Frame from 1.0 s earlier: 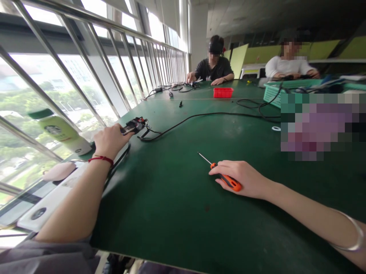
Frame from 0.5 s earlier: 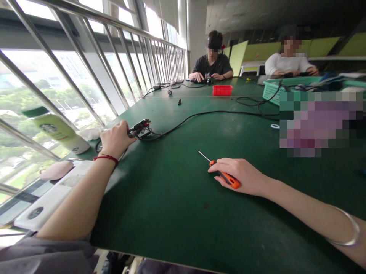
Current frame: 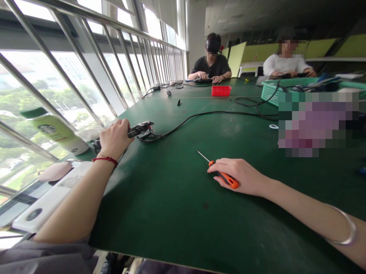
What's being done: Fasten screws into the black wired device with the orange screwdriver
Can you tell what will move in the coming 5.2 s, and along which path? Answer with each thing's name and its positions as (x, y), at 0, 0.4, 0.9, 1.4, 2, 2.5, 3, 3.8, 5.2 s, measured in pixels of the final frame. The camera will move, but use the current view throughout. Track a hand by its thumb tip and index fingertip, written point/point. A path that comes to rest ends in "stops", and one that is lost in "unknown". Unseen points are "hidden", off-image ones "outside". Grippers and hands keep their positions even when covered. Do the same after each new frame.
orange and black screwdriver: (220, 171) (220, 168) (238, 144) (230, 148) (230, 149) (230, 149) (227, 150) (211, 148) (209, 154)
black wired device: (130, 133) (126, 126) (201, 154) (198, 156) (198, 156) (198, 156) (198, 156) (188, 146) (188, 147)
left hand: (135, 134)/(129, 129) (133, 127)/(125, 123) (208, 161)/(207, 151) (144, 137)/(155, 129) (156, 138)/(160, 139) (139, 136)/(142, 137) (146, 140)/(149, 141) (198, 145)/(199, 147) (193, 149)/(197, 150)
right hand: (217, 179)/(209, 174) (216, 175)/(209, 169) (229, 150)/(228, 138) (224, 156)/(221, 147) (224, 156)/(220, 148) (224, 156)/(221, 148) (224, 164)/(219, 149) (205, 160)/(205, 146) (207, 166)/(201, 155)

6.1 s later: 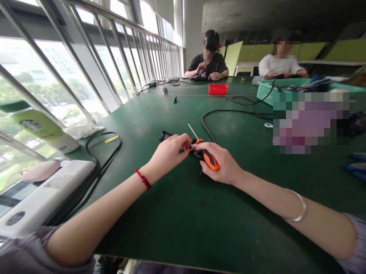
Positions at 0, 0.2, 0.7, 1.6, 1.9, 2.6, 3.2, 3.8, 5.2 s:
orange and black screwdriver: (204, 151) (205, 150) (209, 143) (205, 148) (215, 140) (216, 138) (228, 123) (228, 131) (228, 129)
left hand: (188, 150)/(190, 150) (189, 152)/(190, 151) (193, 151)/(194, 148) (191, 148)/(194, 148) (193, 145)/(195, 144) (201, 153)/(203, 154) (197, 155)/(194, 139) (199, 151)/(195, 138) (196, 151)/(197, 147)
right hand: (202, 164)/(195, 153) (203, 162)/(197, 150) (208, 153)/(204, 145) (202, 160)/(197, 147) (207, 148)/(208, 138) (208, 146)/(210, 137) (224, 126)/(228, 123) (225, 122)/(228, 132) (224, 127)/(224, 118)

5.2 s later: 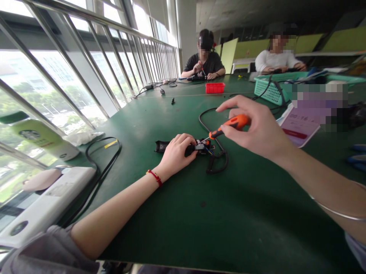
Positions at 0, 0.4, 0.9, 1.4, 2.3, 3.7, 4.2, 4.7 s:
right hand: (219, 127)/(219, 118) (220, 128)/(217, 118) (217, 128)/(217, 120) (217, 128)/(220, 106) (218, 125)/(219, 121) (214, 129)/(216, 122) (214, 131)/(217, 111) (213, 131)/(216, 120)

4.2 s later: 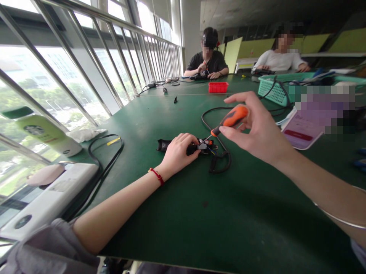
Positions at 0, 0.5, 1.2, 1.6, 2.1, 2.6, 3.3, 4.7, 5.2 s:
orange and black screwdriver: (224, 125) (228, 132) (229, 132) (227, 133) (223, 125) (225, 126) (224, 126) (230, 132) (234, 131)
right hand: (219, 130)/(222, 110) (217, 131)/(221, 119) (217, 131)/(220, 120) (216, 133)/(218, 120) (220, 131)/(230, 94) (219, 131)/(223, 106) (220, 133)/(226, 98) (224, 131)/(227, 134) (230, 129)/(234, 135)

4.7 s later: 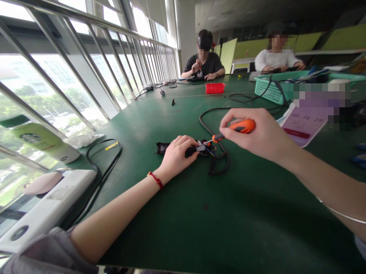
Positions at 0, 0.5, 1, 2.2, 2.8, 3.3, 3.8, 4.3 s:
orange and black screwdriver: (227, 133) (231, 132) (233, 131) (232, 132) (245, 140) (253, 138) (255, 145) (255, 146)
left hand: (196, 152)/(198, 148) (196, 153)/(199, 148) (196, 152)/(198, 149) (197, 151)/(195, 150) (203, 152)/(204, 148) (202, 154)/(202, 139) (196, 152)/(196, 142) (197, 153)/(196, 141)
right hand: (221, 132)/(225, 135) (227, 130)/(231, 136) (229, 129)/(232, 135) (228, 130)/(231, 136) (241, 138)/(247, 129) (257, 139)/(261, 127) (256, 134)/(253, 138) (255, 138)/(256, 133)

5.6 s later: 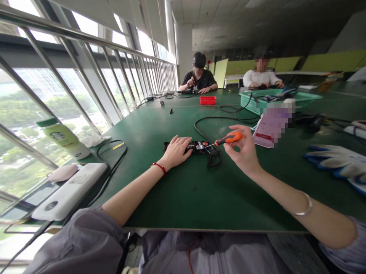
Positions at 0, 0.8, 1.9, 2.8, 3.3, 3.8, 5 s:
orange and black screwdriver: (224, 140) (209, 163) (216, 148) (215, 148) (215, 147) (212, 150) (205, 155)
black wired device: (187, 147) (141, 138) (157, 133) (192, 144) (193, 145) (191, 146) (188, 149)
left hand: (192, 150)/(192, 140) (149, 140)/(142, 141) (164, 136)/(165, 130) (149, 141)/(155, 139) (153, 141)/(154, 143) (159, 142)/(161, 143) (190, 152)/(189, 154)
right hand: (224, 145)/(230, 132) (208, 172)/(203, 168) (212, 157)/(209, 151) (212, 158)/(207, 147) (212, 158)/(206, 148) (209, 162)/(204, 149) (207, 168)/(198, 157)

